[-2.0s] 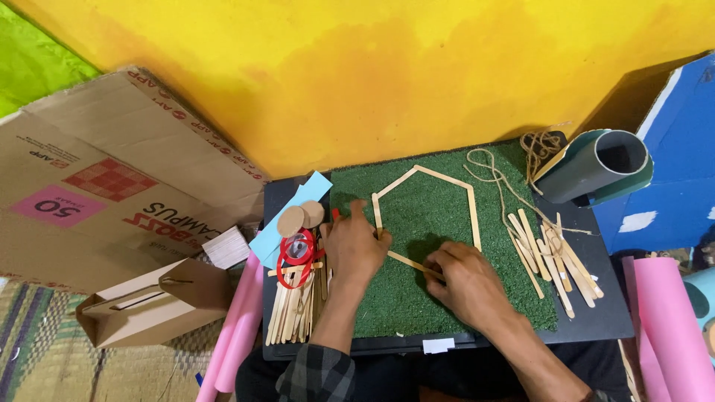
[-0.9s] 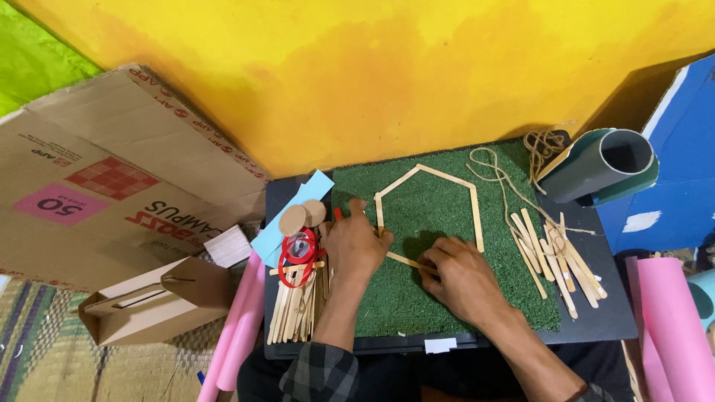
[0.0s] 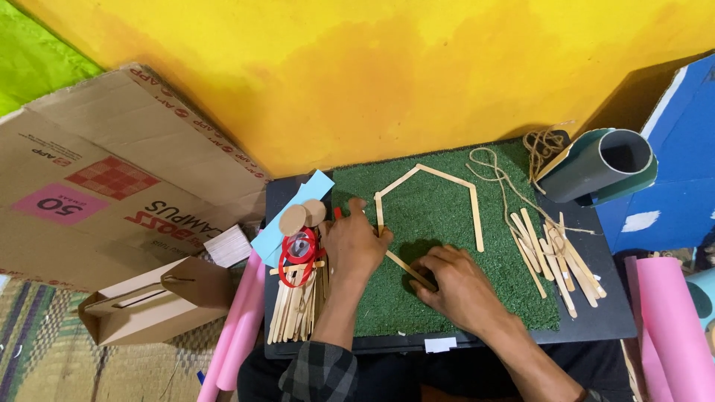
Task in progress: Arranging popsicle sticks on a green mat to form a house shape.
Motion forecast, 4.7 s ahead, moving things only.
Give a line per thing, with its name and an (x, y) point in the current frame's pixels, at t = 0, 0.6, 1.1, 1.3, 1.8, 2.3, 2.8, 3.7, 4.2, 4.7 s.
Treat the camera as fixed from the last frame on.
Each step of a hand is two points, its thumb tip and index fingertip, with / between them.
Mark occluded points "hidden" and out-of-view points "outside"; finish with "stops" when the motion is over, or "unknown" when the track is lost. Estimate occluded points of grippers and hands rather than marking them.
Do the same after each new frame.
left hand: (383, 235)/(359, 206) (385, 234)/(361, 206) (354, 240)/(341, 220) (367, 266)/(361, 236) (376, 272)/(375, 240) (376, 277)/(371, 251) (380, 282)/(374, 256) stops
right hand: (420, 292)/(420, 273) (440, 308)/(433, 271) (440, 308)/(432, 275) (440, 309)/(431, 276) (440, 308)/(431, 275) (523, 288)/(530, 273) (569, 309)/(583, 299) (595, 319)/(615, 305) (592, 325)/(610, 306) (585, 322)/(605, 305)

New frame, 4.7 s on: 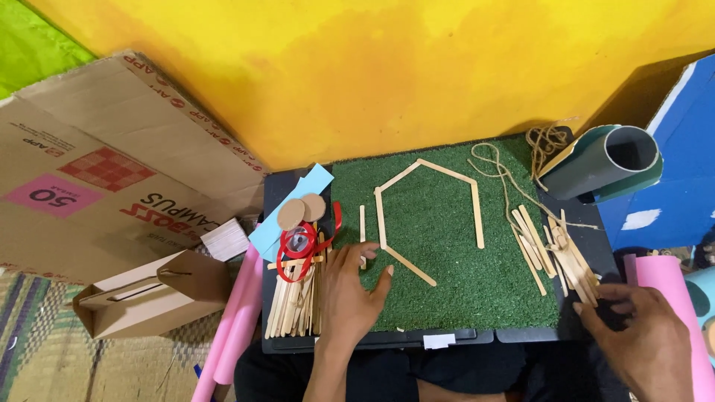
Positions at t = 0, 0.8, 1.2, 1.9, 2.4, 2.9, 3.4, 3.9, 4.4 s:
pale wooden popsicle stick: (571, 277) (577, 287) (564, 277) (482, 303) (494, 268) (524, 272) (516, 269) (516, 266) (502, 265)
left hand: (386, 273)/(377, 250) (386, 275)/(376, 251) (400, 278)/(391, 251) (427, 300)/(430, 284) (425, 290)/(424, 262) (391, 269)/(380, 236) (403, 273)/(393, 238) (403, 270)/(393, 236) (425, 273)/(421, 247)
right hand: (585, 315)/(605, 298) (606, 328)/(623, 318) (576, 331)/(599, 325) (496, 344)/(508, 331) (505, 302)/(521, 288) (499, 307)/(526, 289) (498, 303)/(518, 284) (496, 292)/(521, 277) (484, 292)/(505, 267)

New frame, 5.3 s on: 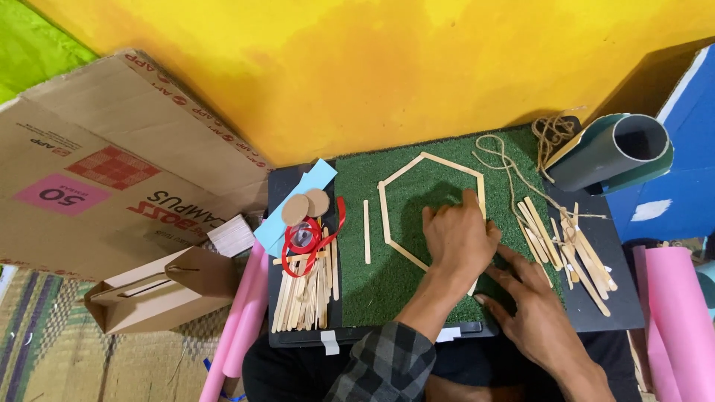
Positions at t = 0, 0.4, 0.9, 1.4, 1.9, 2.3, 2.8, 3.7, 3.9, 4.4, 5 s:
pale wooden popsicle stick: (474, 285) (470, 290) (478, 263) (476, 264) (475, 262) (476, 265) (475, 265) (466, 258) stops
left hand: (483, 223)/(470, 209) (485, 224)/(468, 207) (421, 261)/(437, 249) (419, 280)/(433, 265) (474, 285)/(451, 268) (474, 278)/(460, 272) (466, 281)/(457, 275) (455, 277)/(447, 274) (455, 277)/(446, 273) (462, 277)/(442, 260) (429, 283)/(433, 272)
right hand: (486, 307)/(489, 275) (480, 302)/(491, 277) (497, 283)/(469, 271) (487, 282)/(478, 265) (494, 251)/(502, 221) (481, 249)/(495, 221) (479, 250)/(492, 221) (491, 234)/(506, 218) (489, 234)/(505, 218) (483, 242)/(500, 219) (472, 277)/(461, 274)

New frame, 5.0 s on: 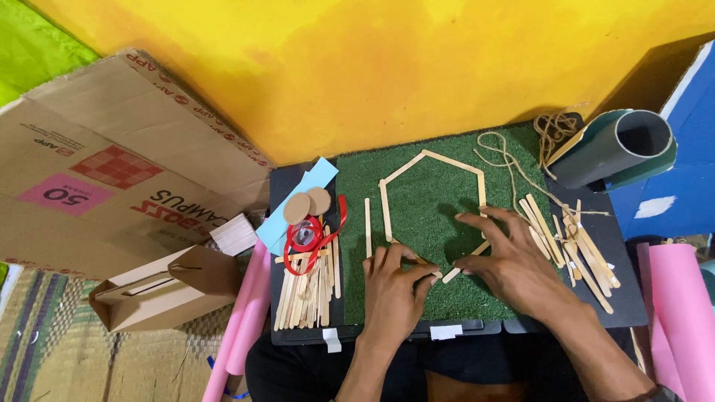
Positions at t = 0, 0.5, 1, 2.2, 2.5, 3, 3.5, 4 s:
left hand: (431, 282)/(435, 271) (431, 281)/(436, 270) (420, 279)/(409, 242) (426, 274)/(406, 231) (439, 286)/(418, 239) (445, 289)/(435, 265) (446, 288)/(440, 263) (446, 286)/(445, 263)
right hand: (475, 275)/(464, 272) (471, 276)/(468, 272) (474, 265)/(463, 263) (478, 258)/(460, 260) (471, 267)/(461, 260) (479, 267)/(477, 234) (481, 262)/(475, 215) (487, 257)/(485, 187)

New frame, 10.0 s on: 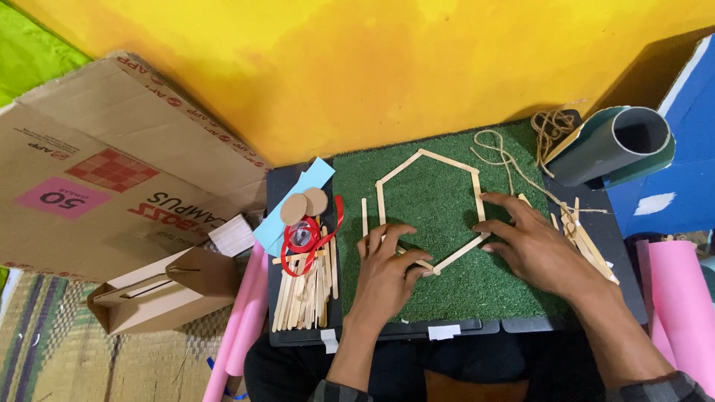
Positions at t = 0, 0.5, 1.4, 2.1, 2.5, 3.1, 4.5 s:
left hand: (427, 272)/(429, 263) (426, 271)/(432, 266) (430, 268)/(430, 266) (429, 266)/(431, 265) (427, 266)/(431, 264) (418, 271)/(417, 253) (412, 161)/(415, 150)
right hand: (490, 252)/(479, 233) (488, 255)/(482, 234) (469, 257)/(464, 254) (473, 256)/(465, 256) (473, 255)/(467, 257) (472, 266)/(465, 248) (449, 169)/(448, 155)

